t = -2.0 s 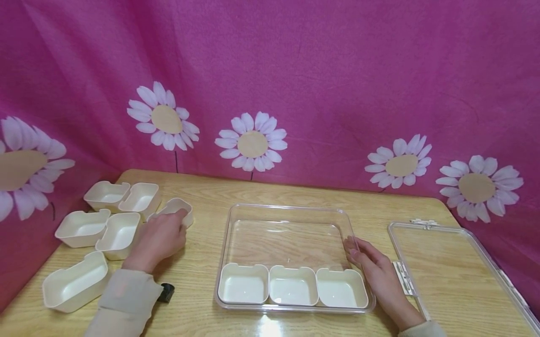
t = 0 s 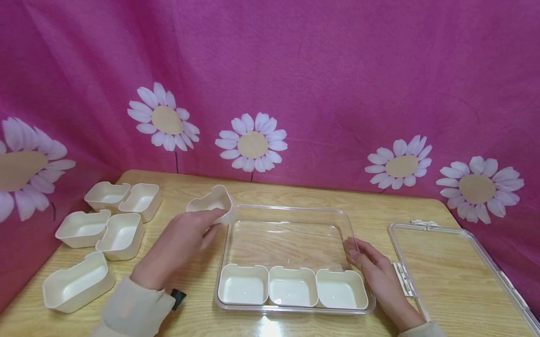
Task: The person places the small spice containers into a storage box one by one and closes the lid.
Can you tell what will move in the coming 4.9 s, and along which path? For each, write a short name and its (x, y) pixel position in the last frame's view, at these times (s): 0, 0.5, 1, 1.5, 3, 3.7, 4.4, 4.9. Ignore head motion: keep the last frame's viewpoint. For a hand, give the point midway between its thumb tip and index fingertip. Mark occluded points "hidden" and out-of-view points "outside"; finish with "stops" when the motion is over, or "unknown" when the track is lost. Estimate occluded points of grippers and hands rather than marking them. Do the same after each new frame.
small cream plastic spice container: (212, 206) (243, 226) (247, 237) (249, 241) (248, 249) stops
left hand: (230, 220) (257, 241) (258, 248) (261, 250) (260, 270) stops

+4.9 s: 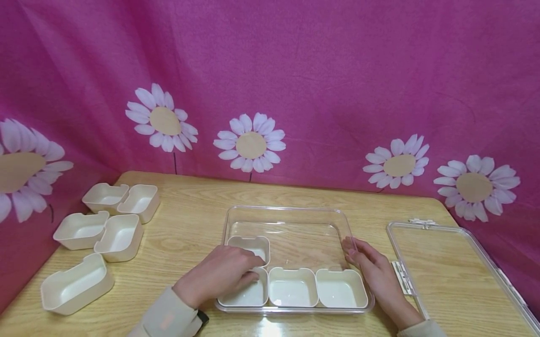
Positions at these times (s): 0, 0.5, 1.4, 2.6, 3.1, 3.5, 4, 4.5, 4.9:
left hand: (262, 269) (261, 269) (262, 269) (261, 271) (260, 271) (266, 264) (250, 238) (208, 216) (174, 214)

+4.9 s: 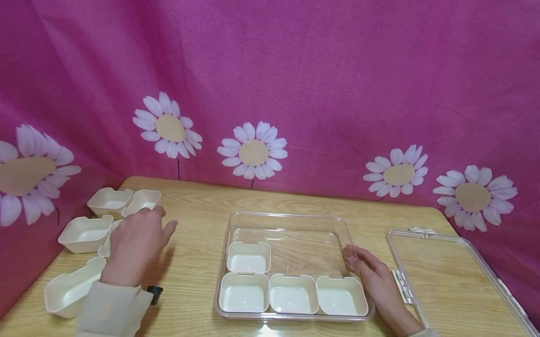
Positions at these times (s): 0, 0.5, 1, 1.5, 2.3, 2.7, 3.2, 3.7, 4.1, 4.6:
small cream plastic spice container: (108, 242) (117, 237) (124, 232) (135, 232) (165, 231) (174, 223) (191, 219) (217, 208) (248, 206) (271, 213)
left hand: (177, 218) (153, 231) (153, 238) (154, 239) (175, 235) (188, 229) (202, 229) (227, 220) (255, 221) (274, 228)

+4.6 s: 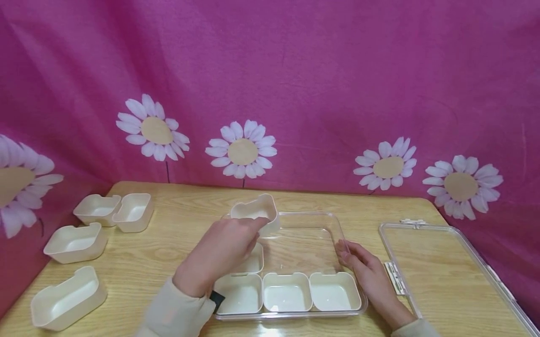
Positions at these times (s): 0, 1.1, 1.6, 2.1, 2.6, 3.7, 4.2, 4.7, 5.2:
small cream plastic spice container: (255, 214) (285, 229) (286, 238) (286, 250) (283, 253) (284, 257) stops
left hand: (264, 228) (293, 245) (294, 254) (280, 263) (283, 268) (281, 273) (279, 276) stops

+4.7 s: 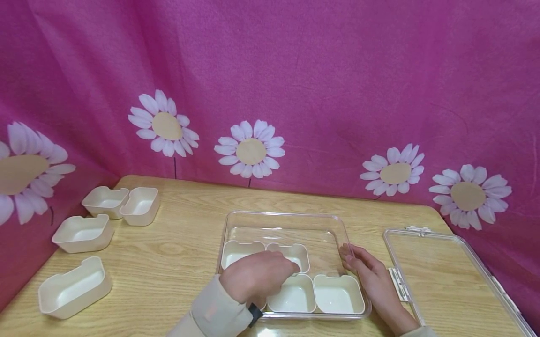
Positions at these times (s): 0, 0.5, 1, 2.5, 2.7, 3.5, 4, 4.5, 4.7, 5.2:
left hand: (283, 278) (282, 275) (290, 269) (239, 220) (227, 211) (171, 193) (166, 201) (162, 204) (164, 206) (164, 208)

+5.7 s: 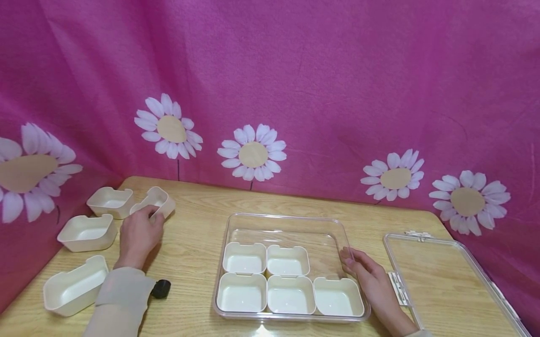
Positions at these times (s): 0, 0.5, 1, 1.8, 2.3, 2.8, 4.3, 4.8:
small cream plastic spice container: (154, 203) (158, 201) (169, 192) (215, 188) (245, 194) (277, 200) (325, 238) (332, 242)
left hand: (168, 209) (168, 205) (180, 196) (224, 199) (251, 206) (279, 212) (316, 247) (328, 256)

